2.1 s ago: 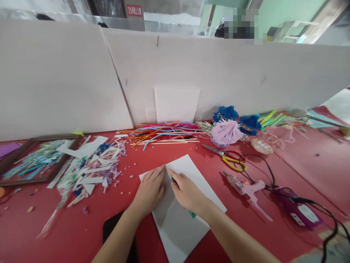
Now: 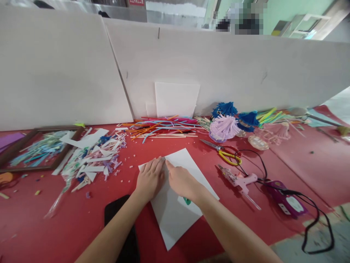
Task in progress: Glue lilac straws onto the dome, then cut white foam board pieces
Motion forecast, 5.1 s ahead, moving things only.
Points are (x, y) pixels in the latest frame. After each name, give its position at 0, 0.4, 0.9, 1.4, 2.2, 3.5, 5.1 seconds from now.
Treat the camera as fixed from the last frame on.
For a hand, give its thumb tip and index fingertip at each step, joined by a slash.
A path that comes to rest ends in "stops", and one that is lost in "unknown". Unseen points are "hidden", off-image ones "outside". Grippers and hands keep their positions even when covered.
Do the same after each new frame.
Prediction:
green and black utility knife: (185, 199) (188, 205) (190, 211) (173, 177) (193, 210) (237, 258) hidden
narrow white foam board piece: hidden hidden hidden hidden hidden (168, 202) (159, 101)
left hand: (166, 172)/(165, 163) (166, 171)/(165, 163) (165, 171)/(164, 162) (166, 171)/(164, 162) (165, 170)/(163, 160) (164, 170)/(163, 160) (131, 157)/(126, 155)
right hand: (172, 173)/(168, 161) (173, 177)/(169, 164) (175, 183)/(171, 167) (182, 195)/(175, 176) (210, 246)/(192, 210) (234, 257)/(216, 222) (179, 98)/(176, 96)

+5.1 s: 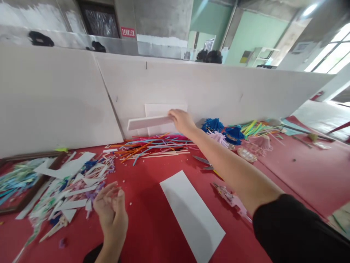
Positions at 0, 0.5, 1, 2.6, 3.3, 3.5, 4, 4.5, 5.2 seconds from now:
large white foam board piece: (191, 213) (191, 213) (191, 213) (191, 213) (191, 213) (191, 213) (185, 211) (168, 210) (169, 184)
narrow white foam board piece: (151, 122) (156, 131) (156, 135) (159, 133) stops
left hand: (120, 188)/(115, 184) (129, 188)/(127, 187) (130, 190)/(128, 184) (133, 191)/(131, 186) (134, 191)/(133, 185) (135, 193)/(134, 186) (171, 224)/(172, 212) (161, 239)/(158, 206) outside/(201, 259)
right hand: (170, 119)/(167, 117) (164, 130)/(164, 126) (163, 132)/(164, 127) unknown

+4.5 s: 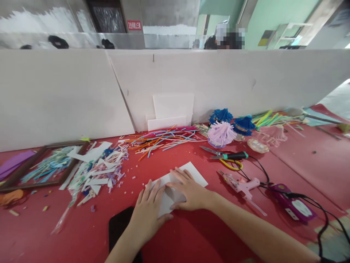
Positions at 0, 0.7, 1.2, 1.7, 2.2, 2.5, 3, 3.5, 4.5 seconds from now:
large white foam board piece: (175, 190) (175, 169) (193, 208) (177, 198) (150, 193) (166, 186) (191, 185) stops
left hand: (169, 213)/(166, 187) outside/(203, 229) (131, 170)/(128, 162) (110, 165)/(104, 162) (105, 165)/(100, 163) (104, 164)/(98, 161) (123, 156)/(120, 152) (114, 150)/(111, 145) unknown
right hand: (174, 209)/(167, 184) (175, 186)/(172, 163) (196, 193)/(192, 190) (174, 177)/(171, 179) (160, 173)/(158, 175) (164, 171)/(156, 169) (167, 192)/(162, 179) (169, 188)/(162, 179) (170, 187)/(162, 179)

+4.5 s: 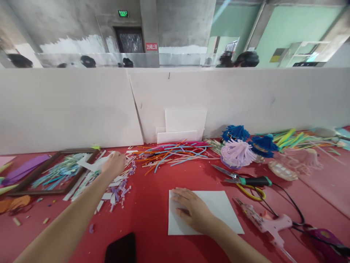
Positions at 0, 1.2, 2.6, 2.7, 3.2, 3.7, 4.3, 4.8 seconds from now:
large white foam board piece: (203, 213) (203, 213) outside outside outside outside stops
short wooden stick: hidden (178, 209) (198, 232) (196, 219) (177, 207) (182, 209) (180, 215) (181, 221)
right hand: (179, 211)/(171, 199) (184, 210)/(177, 204) (205, 235)/(202, 238) (201, 221)/(197, 223) (185, 207)/(177, 208) (182, 212)/(181, 212) (185, 212)/(183, 214) (185, 219)/(183, 222)

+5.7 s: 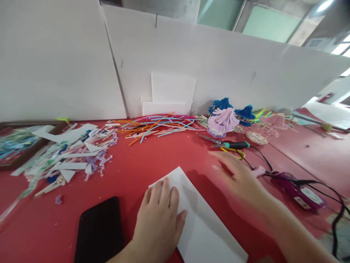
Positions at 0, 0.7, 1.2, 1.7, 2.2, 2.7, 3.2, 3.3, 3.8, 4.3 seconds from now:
green and black utility knife: (234, 145) (234, 145) (230, 140) (185, 153) (194, 156) stops
large white foam board piece: (196, 221) (196, 221) (196, 221) (196, 221) (196, 221) (201, 222) (199, 213) (202, 216) (208, 218) (197, 231)
short wooden stick: hidden hidden hidden hidden (167, 176) (189, 147) (185, 155) (185, 156) (182, 164) (179, 165)
left hand: (180, 205)/(174, 188) (181, 206)/(174, 189) (181, 208)/(174, 189) (182, 207)/(174, 189) (173, 207)/(164, 181) (170, 191)/(168, 179) (163, 166)/(158, 162) (152, 157)/(152, 155) (207, 259)/(206, 214) (194, 229)/(192, 216)
right hand: (216, 166)/(209, 154) (263, 158)/(248, 159) (232, 142)/(225, 141) (188, 158)/(181, 153) (175, 172)/(173, 176) (190, 149)/(187, 149) (174, 173)/(171, 164) (177, 172)/(174, 163) (183, 166)/(180, 156) (179, 167)/(176, 165)

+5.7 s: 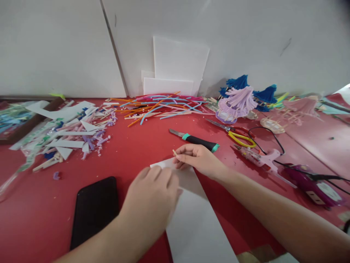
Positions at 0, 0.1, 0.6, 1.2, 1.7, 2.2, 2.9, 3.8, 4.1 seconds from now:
short wooden stick: (175, 153) (174, 156) (173, 170) (170, 172) (170, 173) (169, 171) stops
left hand: (174, 188)/(170, 184) (186, 206)/(182, 185) (194, 225)/(187, 193) (194, 220)/(181, 187) (141, 173)/(135, 156) (183, 204)/(181, 188) stops
right hand: (174, 157)/(175, 157) (174, 159)/(174, 159) (179, 169)/(172, 170) (177, 171)/(169, 170) (178, 170)/(173, 173) (177, 169)/(170, 171) (176, 167)/(170, 170) (179, 164)/(173, 168) (178, 165)/(173, 169)

